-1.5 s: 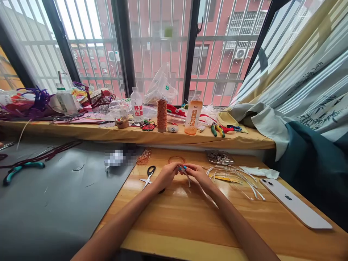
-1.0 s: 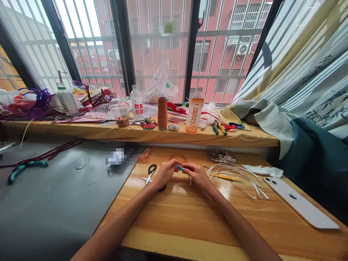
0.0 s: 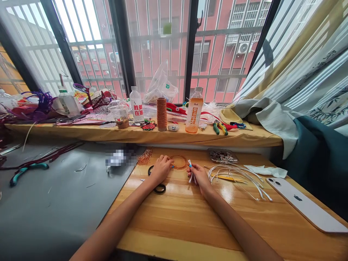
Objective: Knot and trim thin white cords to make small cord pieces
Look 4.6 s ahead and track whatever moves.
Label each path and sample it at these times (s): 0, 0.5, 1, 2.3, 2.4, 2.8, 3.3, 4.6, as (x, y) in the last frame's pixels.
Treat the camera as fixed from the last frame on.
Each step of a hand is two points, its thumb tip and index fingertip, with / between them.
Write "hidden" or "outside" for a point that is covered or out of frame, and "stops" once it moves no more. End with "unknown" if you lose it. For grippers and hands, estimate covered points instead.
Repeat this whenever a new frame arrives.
short white cords: (191, 172) (192, 168) (187, 171) (184, 165) (184, 164) (182, 167) (186, 166) (182, 170)
thin copper wire piece: hidden hidden (176, 143) (173, 159) (174, 158) (179, 165) (179, 164) (175, 163)
left hand: (172, 165)/(174, 161) (178, 161)/(176, 162) (172, 142)/(175, 142) (167, 154)/(168, 157) (168, 153)/(168, 158) (179, 165)/(180, 165) (176, 168)/(179, 166) (177, 165)/(179, 167)
right hand: (188, 165)/(189, 165) (190, 161)/(190, 162) (184, 165)/(184, 166) (185, 164)/(181, 162) (185, 164)/(180, 163) (181, 164)/(177, 164) (184, 159)/(180, 162) (179, 165)/(177, 164)

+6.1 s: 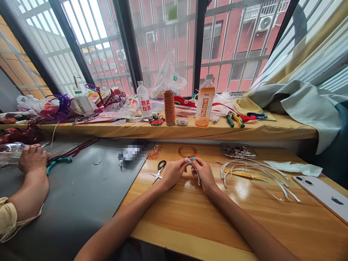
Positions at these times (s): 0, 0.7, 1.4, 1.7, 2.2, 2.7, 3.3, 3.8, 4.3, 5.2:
short white cords: (195, 170) (187, 169) (192, 167) (192, 164) (189, 169) (193, 166) (190, 169) (192, 165) (199, 167) (198, 182)
thin copper wire piece: (186, 159) (184, 168) (188, 164) (188, 162) (188, 162) (188, 162) hidden hidden (189, 159) hidden
left hand: (187, 163)/(190, 169) (180, 166)/(183, 167) (186, 171)/(190, 170) (185, 166)/(189, 168) (186, 173)/(188, 171) (187, 166)/(190, 170) (189, 167)/(189, 168) (189, 163)/(190, 164) (187, 160)/(188, 161) (192, 171)/(193, 173)
right hand: (191, 158)/(189, 161) (187, 164)/(187, 169) (192, 160)/(190, 166) (193, 157)/(191, 162) (190, 167)/(188, 172) (191, 158)/(191, 163) (189, 163)/(187, 168) (190, 159)/(189, 163) (191, 159)/(190, 164) (196, 164)/(197, 170)

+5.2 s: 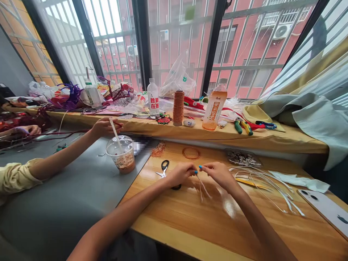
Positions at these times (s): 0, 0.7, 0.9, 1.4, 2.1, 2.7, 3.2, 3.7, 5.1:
short white cords: (201, 185) (191, 176) (192, 170) (203, 193) (190, 167) (190, 168) (196, 170) (202, 175) (195, 173)
left hand: (196, 173)/(197, 175) (189, 162)/(189, 165) (189, 165)/(190, 168) (197, 176)/(202, 180) (185, 160)/(186, 164) (187, 164)/(189, 167) unknown
right hand: (201, 167)/(201, 173) (192, 173)/(191, 177) (197, 167)/(198, 174) (202, 170)/(206, 180) (189, 179)/(187, 181) (195, 169)/(193, 171) (197, 162)/(197, 169) (197, 164)/(197, 171) (197, 168)/(193, 163)

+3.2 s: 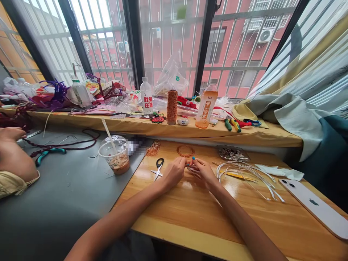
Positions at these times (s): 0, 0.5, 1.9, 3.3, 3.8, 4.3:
short white cords: (191, 166) (197, 171) (190, 169) (192, 170) (190, 170) (189, 168)

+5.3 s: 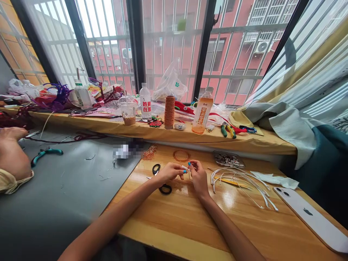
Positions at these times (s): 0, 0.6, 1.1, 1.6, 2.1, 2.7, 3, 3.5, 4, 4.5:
short white cords: (188, 170) (186, 171) (185, 169) (184, 166) (185, 175) (184, 167) (182, 175) (191, 178) (182, 171) (188, 181)
left hand: (186, 171)/(188, 173) (185, 173)/(186, 171) (181, 168)/(180, 172) (178, 165)/(178, 167) (181, 172)/(180, 172) (176, 164)/(176, 167) (177, 170)/(178, 172) (178, 168)/(181, 172) (174, 166)/(175, 168) (179, 171)/(180, 173)
right hand: (190, 163)/(189, 163) (187, 164)/(187, 166) (189, 162)/(189, 156) (189, 166)/(187, 166) (185, 169)/(183, 172) (185, 177)/(181, 180) (185, 171)/(183, 175) (183, 165)/(183, 174) (181, 180)/(178, 182) (185, 168)/(185, 175)

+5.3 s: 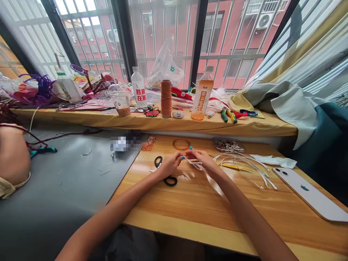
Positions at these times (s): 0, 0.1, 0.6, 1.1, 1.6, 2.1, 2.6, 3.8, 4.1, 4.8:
short white cords: (193, 164) (191, 164) (184, 163) (184, 162) (180, 162) (187, 156) (186, 161) (179, 161) (179, 157) (182, 157)
left hand: (182, 157)/(184, 160) (182, 157)/(184, 159) (181, 156)/(183, 159) (181, 156)/(183, 159) (179, 159)/(180, 162) (182, 161)/(183, 162) (183, 163)/(182, 164) (180, 155)/(184, 156) (181, 159)/(185, 152) (182, 154)/(184, 151)
right hand: (187, 151)/(185, 157) (186, 153)/(182, 156) (182, 161)/(181, 162) (181, 159)/(183, 163) (180, 166)/(185, 170) (186, 157)/(189, 162) (185, 161)/(187, 165) (182, 163)/(179, 167) (183, 159)/(177, 161) (183, 159)/(179, 159)

